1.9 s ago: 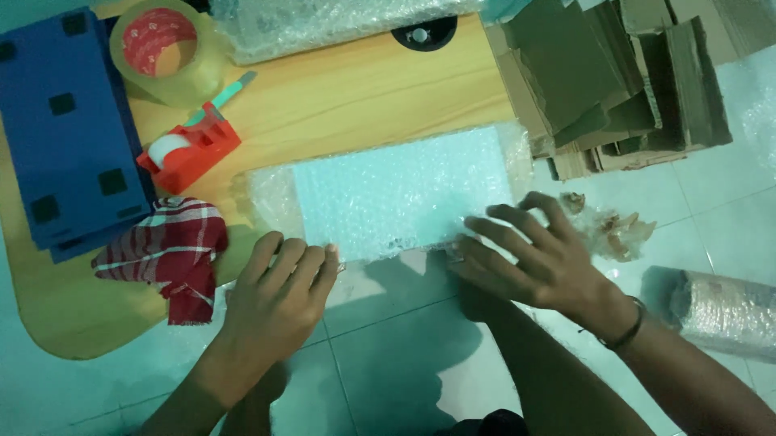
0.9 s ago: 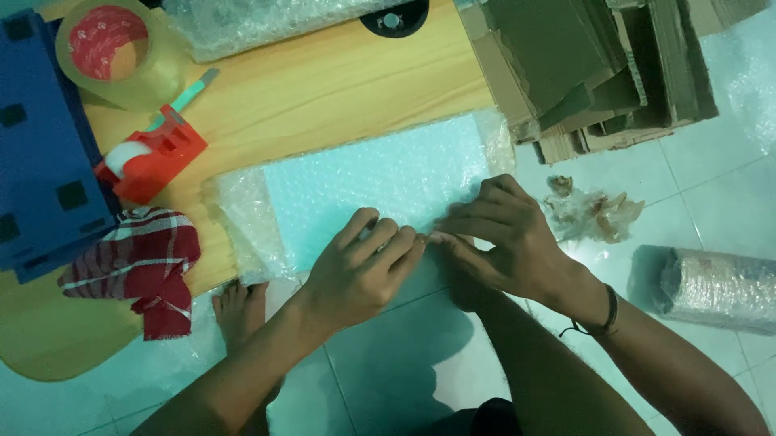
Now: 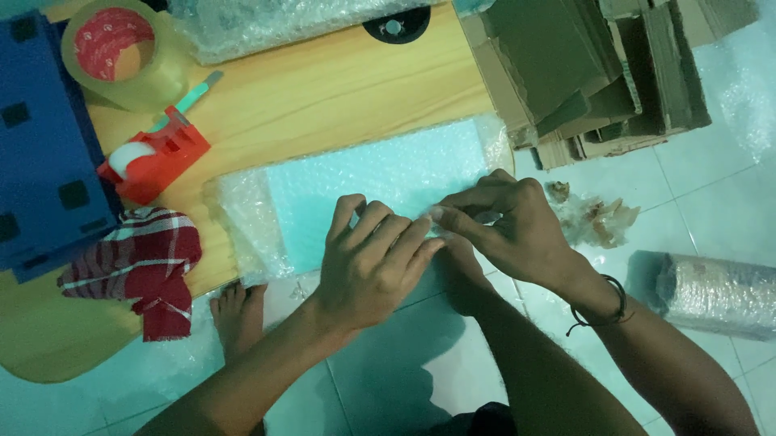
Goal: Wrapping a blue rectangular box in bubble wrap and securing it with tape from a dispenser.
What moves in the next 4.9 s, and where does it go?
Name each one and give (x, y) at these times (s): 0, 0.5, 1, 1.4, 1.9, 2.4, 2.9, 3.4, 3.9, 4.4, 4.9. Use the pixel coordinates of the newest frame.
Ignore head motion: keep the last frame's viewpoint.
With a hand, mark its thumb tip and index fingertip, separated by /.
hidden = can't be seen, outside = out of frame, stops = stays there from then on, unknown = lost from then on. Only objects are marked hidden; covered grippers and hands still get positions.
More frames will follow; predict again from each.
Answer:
left hand: (436, 232)/(427, 222) (424, 220)/(439, 224) (425, 222)/(437, 228) (438, 219)/(443, 204) (433, 225)/(439, 232) (424, 224)/(426, 243) (435, 253)/(443, 257) (430, 255)/(446, 217) (422, 247)/(442, 214) (413, 247)/(420, 235) (414, 246)/(422, 233)
right hand: (442, 210)/(438, 212) (442, 211)/(437, 216) (440, 208)/(437, 206) (438, 223)/(442, 210) (448, 248)/(453, 216) (452, 242)/(449, 241) (441, 240)/(441, 234) (448, 257)/(446, 241) (448, 254)/(443, 239) (446, 259)/(445, 247) (446, 245)/(441, 235)

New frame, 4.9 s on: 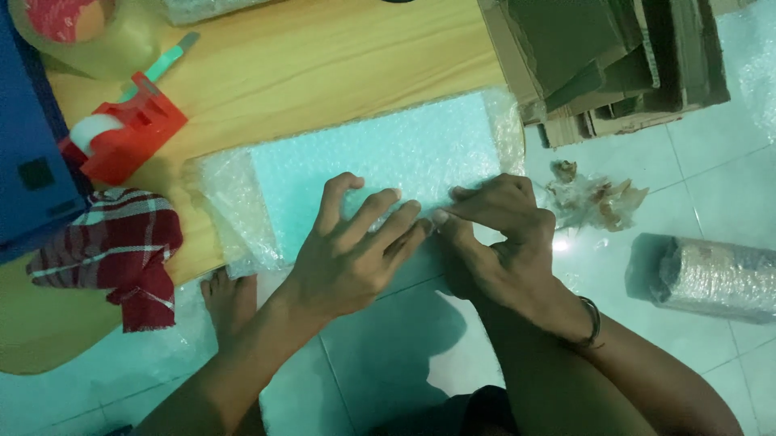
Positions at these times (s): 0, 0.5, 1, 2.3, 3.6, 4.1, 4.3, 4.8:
left hand: (411, 231)/(420, 217) (406, 231)/(415, 212) (399, 234)/(407, 228) (406, 231)/(415, 217) (400, 225)/(417, 209) (420, 226)/(419, 233) (373, 267)/(383, 239) (277, 273)/(277, 252)
right hand: (445, 231)/(440, 219) (441, 219)/(442, 215) (436, 249)/(442, 213) (444, 230)/(451, 211) (533, 249)/(536, 246) (537, 253)/(526, 261) (513, 247)/(528, 235) (462, 233)/(465, 205)

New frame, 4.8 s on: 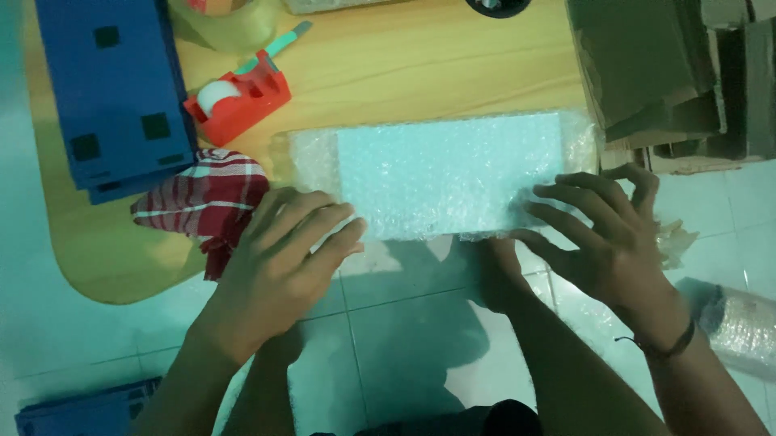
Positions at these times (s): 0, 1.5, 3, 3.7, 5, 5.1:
light blue box in bubble wrap: (445, 178) (446, 177) (436, 181) (432, 181) (443, 162) (446, 161)
left hand: (352, 244)/(357, 223) (302, 248)/(320, 222) (395, 207)/(369, 122) (396, 244)/(366, 144) (364, 213)/(380, 209) (362, 214)/(382, 207)
right hand: (521, 235)/(530, 208) (533, 220)/(540, 208) (514, 149)/(511, 88) (477, 231)/(479, 130) (490, 225)/(473, 216) (489, 228)/(474, 220)

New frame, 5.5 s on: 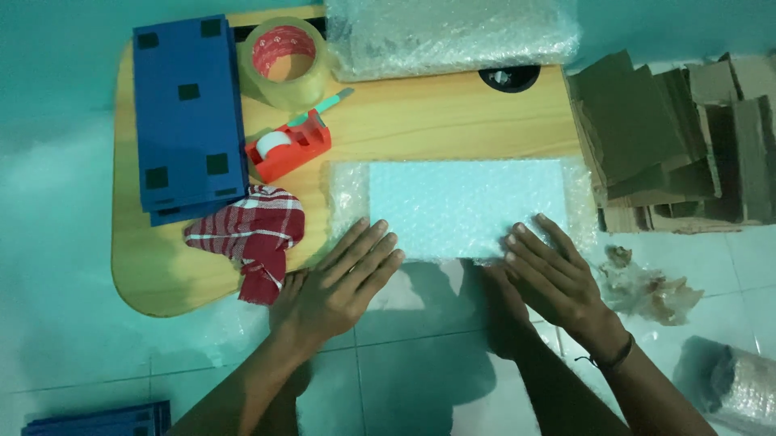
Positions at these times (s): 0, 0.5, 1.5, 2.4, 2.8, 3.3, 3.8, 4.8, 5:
light blue box in bubble wrap: (463, 210) (459, 210) (464, 211) (466, 211) (470, 210) (458, 213) (451, 216) (447, 209) (444, 205)
left hand: (386, 254)/(406, 248) (375, 256)/(387, 252) (370, 191)/(367, 154) (348, 193)/(324, 151) (329, 199)/(311, 164) (327, 205)/(307, 168) (339, 197)/(326, 165) (365, 313)/(376, 308) (338, 300)/(346, 304)
right hand: (502, 265)/(497, 257) (521, 276)/(540, 242) (556, 179)/(592, 143) (580, 177)/(594, 157) (593, 171)/(622, 175) (334, 238)/(360, 199) (352, 206)/(353, 204) (351, 220)/(352, 202) (348, 218)/(346, 206)

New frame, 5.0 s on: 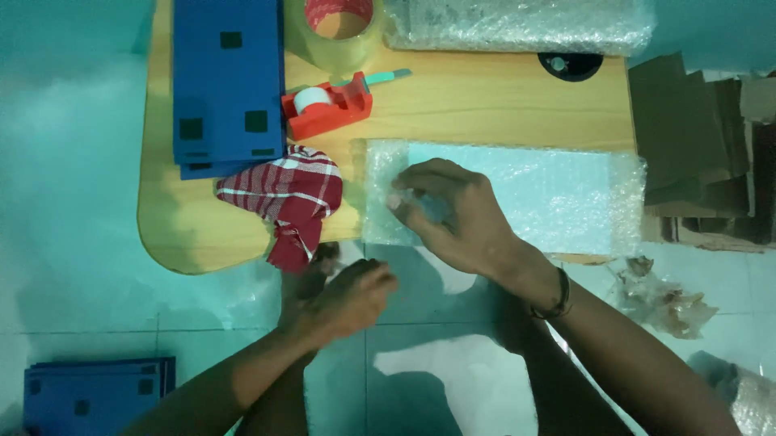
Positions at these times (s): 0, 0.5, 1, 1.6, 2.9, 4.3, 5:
red tape dispenser: (327, 108) (327, 108) (327, 108) (327, 108) (327, 108) (427, 168) (418, 177)
left hand: (352, 281)/(359, 286) (385, 270)/(376, 278) (357, 307)/(385, 281) (491, 219)/(489, 154) (443, 245)/(432, 169) (388, 188)/(408, 145) (372, 190)/(405, 142)
right hand: (402, 199)/(395, 186) (395, 215)/(397, 199) (476, 205)/(466, 202) (542, 191)/(558, 146) (524, 253)/(563, 158) (439, 204)/(455, 151) (476, 223)/(484, 227)

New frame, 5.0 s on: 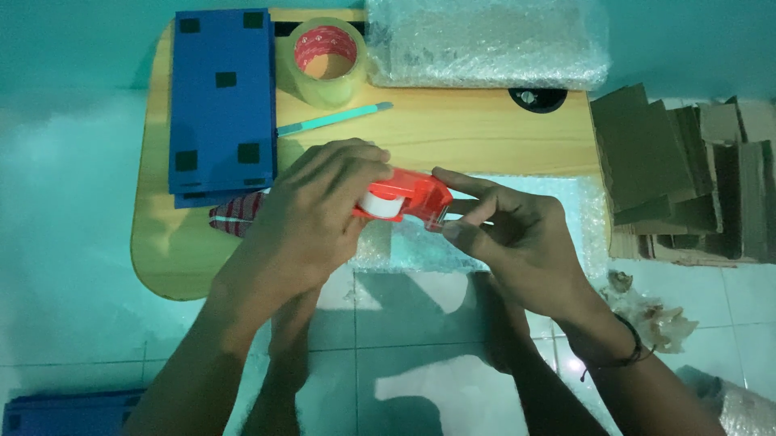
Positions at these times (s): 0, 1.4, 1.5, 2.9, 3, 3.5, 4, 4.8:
red tape dispenser: (401, 197) (416, 244) (418, 245) (429, 250) (427, 249) (375, 219) (218, 128) (237, 115)
strip of clear tape: hidden hidden hidden hidden hidden (475, 257) (493, 252) (471, 247)
left hand: (357, 211)/(387, 166) (385, 262)/(402, 215) (392, 262)/(401, 223) (410, 275)/(414, 224) (414, 276)/(413, 227) (370, 256)/(356, 195) (237, 157)/(191, 114) (449, 236)/(461, 231)
right hand: (454, 239)/(462, 243) (461, 271)/(469, 275) (461, 273)/(469, 277) (478, 275)/(484, 284) (479, 272)/(487, 284) (527, 258)/(523, 268) (507, 270)/(491, 246) (593, 236)/(463, 223)

